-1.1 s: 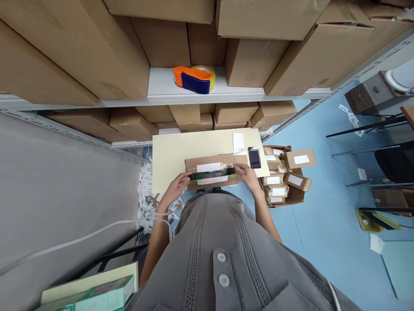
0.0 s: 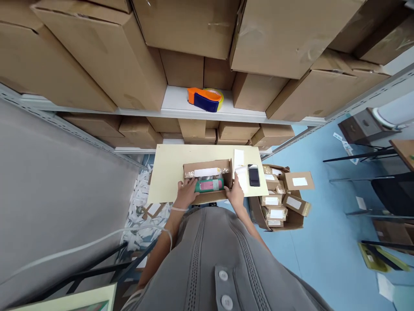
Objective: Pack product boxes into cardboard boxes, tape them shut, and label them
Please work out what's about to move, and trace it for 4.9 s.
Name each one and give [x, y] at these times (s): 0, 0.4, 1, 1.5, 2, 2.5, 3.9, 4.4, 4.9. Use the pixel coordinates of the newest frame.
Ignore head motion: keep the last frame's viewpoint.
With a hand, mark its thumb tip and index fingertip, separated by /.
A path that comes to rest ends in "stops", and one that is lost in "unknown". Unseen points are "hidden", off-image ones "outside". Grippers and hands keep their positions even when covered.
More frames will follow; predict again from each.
orange and blue tape dispenser: [205, 99] [205, 99] [205, 99] [205, 99] [211, 111] [233, 151] [220, 171] [221, 170] [260, 171]
left hand: [198, 192]/[200, 183] [199, 183]/[198, 162] [185, 174]/[188, 172] [190, 185]/[193, 176] [180, 168]/[181, 157] [209, 166]/[214, 154] [185, 176]/[186, 180] [190, 168]/[187, 160] [191, 168]/[188, 160]
right hand: [228, 187]/[235, 174] [228, 191]/[225, 180] [228, 179]/[232, 175] [213, 107]/[214, 100] [210, 122]/[215, 117] [230, 168]/[236, 163] [212, 172]/[222, 172] [212, 171]/[222, 173] [258, 169]/[266, 170]

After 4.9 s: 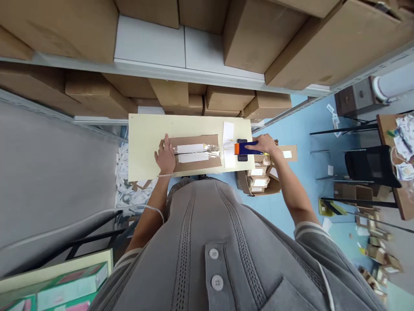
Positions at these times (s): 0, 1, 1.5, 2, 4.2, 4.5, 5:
orange and blue tape dispenser: [248, 149] [231, 121] [162, 42] [165, 46] stops
left hand: [172, 146]/[167, 136] [170, 145]/[160, 136] [169, 157]/[154, 147] [171, 145]/[166, 144] [152, 148]/[166, 149] [155, 153]/[171, 156] [135, 151]/[157, 153]
right hand: [247, 148]/[255, 149] [239, 122]/[238, 129] [151, 33]/[157, 20] [217, 147]/[218, 146] [218, 146]/[212, 148] [216, 147]/[210, 152] [224, 143]/[209, 144]

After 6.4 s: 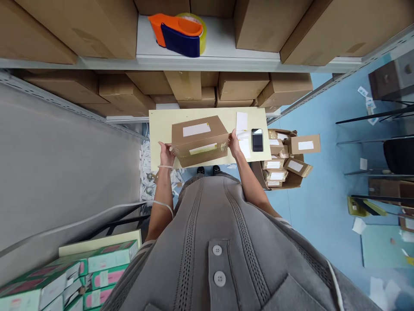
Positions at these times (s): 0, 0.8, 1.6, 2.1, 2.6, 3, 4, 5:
left hand: [157, 139]/[170, 146] [156, 137]/[173, 140] [181, 136]/[176, 138] [164, 140]/[176, 147] [161, 137]/[178, 144] [162, 139]/[175, 143] unknown
right hand: [236, 128]/[224, 136] [229, 131]/[221, 136] [213, 129]/[215, 133] unknown

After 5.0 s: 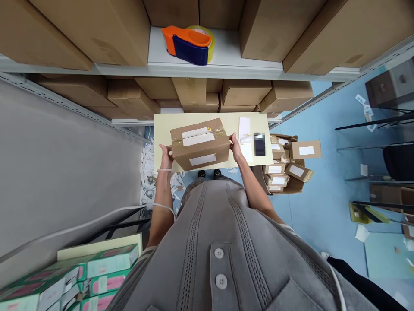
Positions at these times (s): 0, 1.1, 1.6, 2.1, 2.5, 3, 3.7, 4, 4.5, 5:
white shipping label: hidden hidden hidden hidden hidden [251, 146] [256, 162] [246, 154] [219, 157] [203, 151]
white label backing strip: [245, 137] [247, 138] [250, 135] [253, 133] [253, 133] [251, 134] [248, 136] [244, 136] stops
left hand: [161, 144]/[177, 146] [201, 150]/[198, 145] [246, 150]/[246, 144] [254, 148]/[255, 146] [254, 146]/[254, 148] [252, 151]/[253, 154] [253, 160]/[251, 157] [240, 154]/[233, 149] [210, 158]/[204, 150] [191, 156]/[191, 158]
right hand: [233, 134]/[224, 140] [249, 145]/[251, 143] unknown

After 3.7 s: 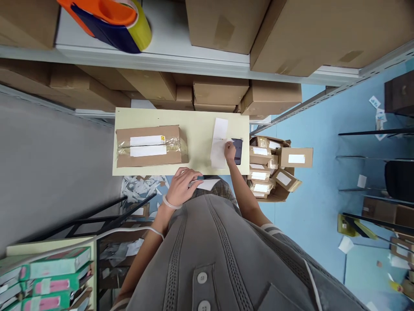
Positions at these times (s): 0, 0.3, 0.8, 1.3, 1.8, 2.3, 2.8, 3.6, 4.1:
brown cardboard shipping box: [150, 146] [150, 146] [150, 146] [150, 146] [150, 146] [150, 146] [150, 146] [157, 147] [162, 146]
white shipping label: [206, 184] [199, 170] [187, 165] [183, 156] [177, 139] [179, 143] stops
left hand: [202, 181]/[201, 177] [179, 176]/[175, 168] [142, 177]/[142, 164] [122, 172]/[128, 172] [126, 153]/[121, 146] [131, 152]/[129, 145] [132, 153]/[131, 146] [132, 138]/[119, 126] [134, 138]/[127, 131]
right hand: [227, 145]/[225, 145] [225, 144]/[226, 143] [166, 165]/[172, 163] [145, 158]/[151, 156] [153, 136]/[153, 127] [164, 137]/[163, 130] [166, 137]/[165, 131] [165, 150]/[183, 141] [167, 152]/[182, 143]

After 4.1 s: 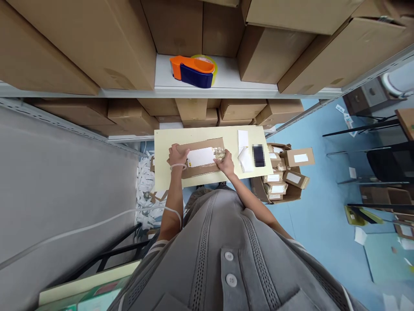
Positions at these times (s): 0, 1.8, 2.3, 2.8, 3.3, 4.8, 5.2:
brown cardboard shipping box: [199, 157] [281, 178] [305, 182] stops
white shipping label: [201, 156] [279, 174] [304, 181] stops
green and pink product box: [108, 298] [108, 298] [108, 298] [108, 298] [108, 298] outside [44, 302]
left hand: [188, 150]/[180, 146] [302, 178]/[295, 169] [330, 169]/[327, 159] [281, 174]/[273, 167] outside outside outside

